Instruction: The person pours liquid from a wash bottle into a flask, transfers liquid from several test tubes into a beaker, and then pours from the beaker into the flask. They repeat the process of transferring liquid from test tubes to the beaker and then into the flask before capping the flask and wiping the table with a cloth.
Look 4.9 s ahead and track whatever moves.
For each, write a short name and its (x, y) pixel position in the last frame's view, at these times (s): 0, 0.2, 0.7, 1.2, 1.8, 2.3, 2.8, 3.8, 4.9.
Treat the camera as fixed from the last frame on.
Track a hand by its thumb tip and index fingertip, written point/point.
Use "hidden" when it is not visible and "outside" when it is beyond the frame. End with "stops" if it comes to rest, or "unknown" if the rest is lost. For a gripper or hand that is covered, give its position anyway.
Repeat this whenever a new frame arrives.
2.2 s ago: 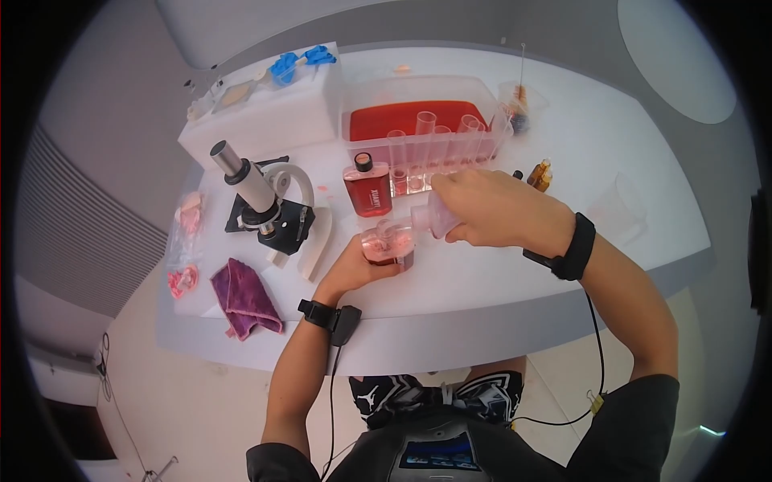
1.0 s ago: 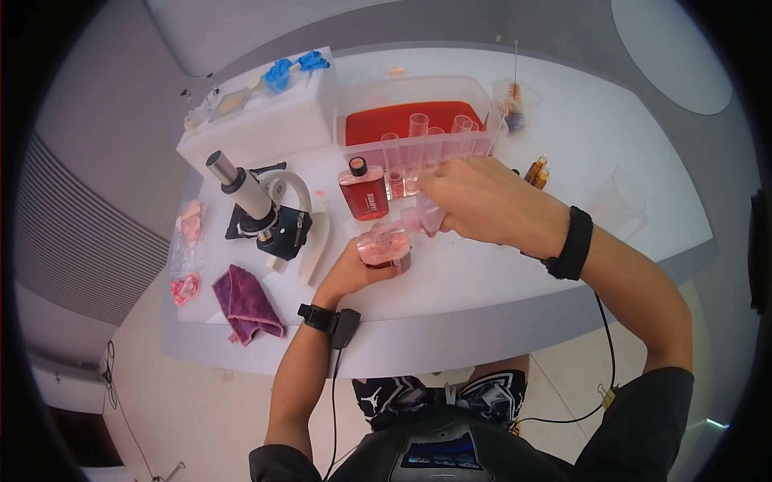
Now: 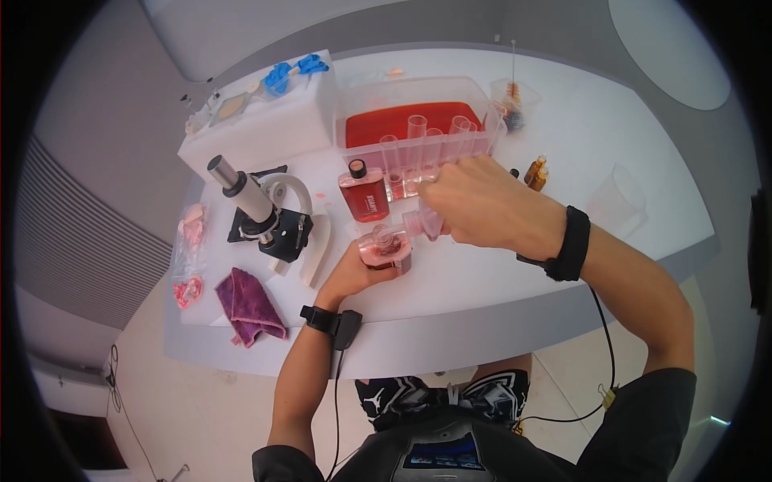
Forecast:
translucent plastic wash bottle: (437, 216) (436, 216) (437, 218) (436, 219) (459, 248) (458, 261) (459, 258) (457, 271) (456, 262)
right hand: (453, 219)/(444, 198) (449, 223)/(445, 201) (452, 227)/(451, 207) (447, 229)/(449, 209) (448, 267)/(447, 241) (426, 281)/(441, 269) (428, 273)/(442, 259) (439, 254)/(438, 264) (450, 230)/(446, 235)

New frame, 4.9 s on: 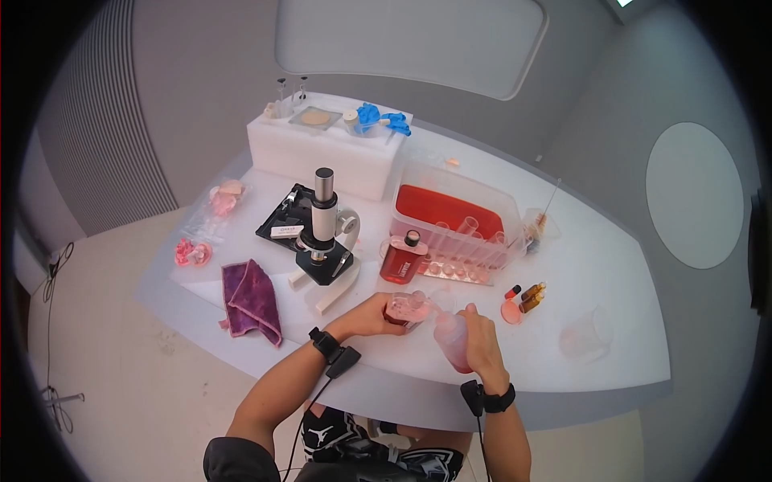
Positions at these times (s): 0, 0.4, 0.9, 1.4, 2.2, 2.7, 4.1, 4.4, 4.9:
translucent plastic wash bottle: (456, 341) (453, 341) (456, 340) (452, 341) (448, 350) (435, 365) (420, 362) stops
left hand: (405, 333)/(417, 313) (405, 335)/(418, 312) (405, 334)/(418, 307) (405, 333)/(415, 313) (404, 330)/(412, 298) (400, 333)/(396, 298) (424, 368)/(424, 355) stops
right hand: (462, 315)/(455, 318) (463, 322)/(464, 312) (465, 312)/(462, 321) (468, 308)/(452, 323) (456, 315)/(450, 327) (437, 336)/(433, 343) (422, 353)/(418, 355) stops

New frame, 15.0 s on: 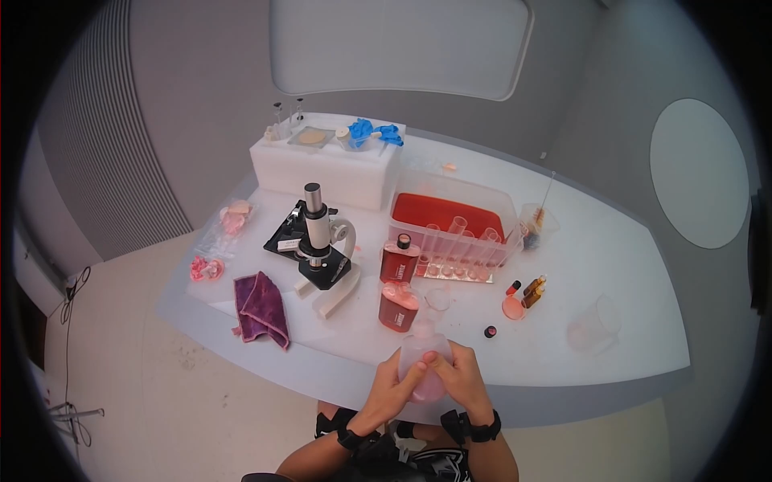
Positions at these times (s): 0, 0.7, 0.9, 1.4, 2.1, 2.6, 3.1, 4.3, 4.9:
translucent plastic wash bottle: (426, 363) (426, 361) (426, 361) (427, 363) (436, 374) (434, 372) (428, 363) (566, 360) (566, 356)
left hand: (423, 362)/(425, 351) (422, 359)/(425, 347) (422, 359)/(425, 350) (422, 361)/(424, 346) (438, 394)/(429, 359) (439, 392)/(429, 362) (426, 366)/(424, 343) (382, 328)/(370, 312) (386, 316)/(380, 293)
right hand: (423, 353)/(422, 350) (424, 350)/(423, 347) (424, 350)/(422, 348) (427, 349)/(421, 345) (426, 392)/(437, 361) (431, 382)/(432, 363) (431, 353)/(426, 345) (565, 361)/(572, 358) (581, 382)/(594, 374)

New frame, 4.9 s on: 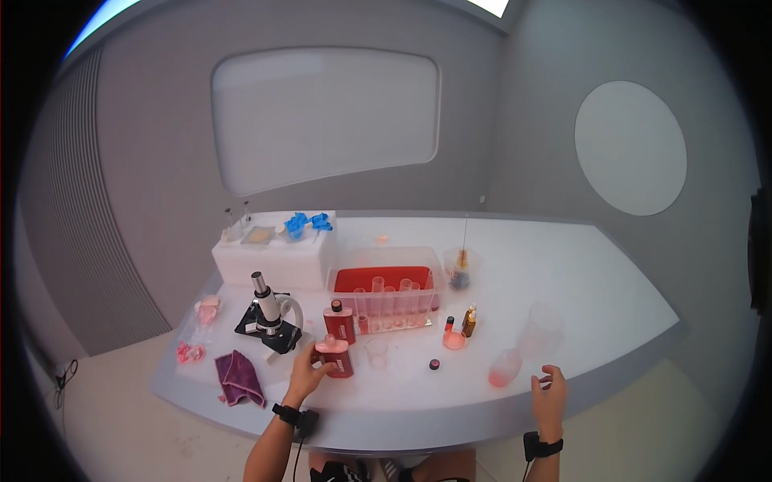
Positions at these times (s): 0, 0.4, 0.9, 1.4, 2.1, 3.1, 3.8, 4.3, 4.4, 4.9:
test tube with red liquid: hidden hidden hidden (368, 282) (414, 348) (411, 343) (411, 348) (407, 342) (406, 335) (394, 325)
left hand: (335, 367)/(327, 349) (329, 369)/(314, 345) (317, 405)/(312, 397) (362, 400)/(358, 374) (386, 372)/(366, 337) (391, 366)/(384, 346) (394, 369)/(391, 348) (395, 364)/(389, 341) (393, 361)/(386, 338) (388, 360)/(382, 332)
right hand: (532, 380)/(543, 369) (456, 336)/(458, 320) (365, 299)/(361, 286) (368, 293)/(371, 284) (420, 342)/(423, 333) (410, 351)/(410, 340) (408, 353)/(411, 341) (405, 343)/(408, 330) (402, 339)/(401, 326) (402, 337)/(393, 321)

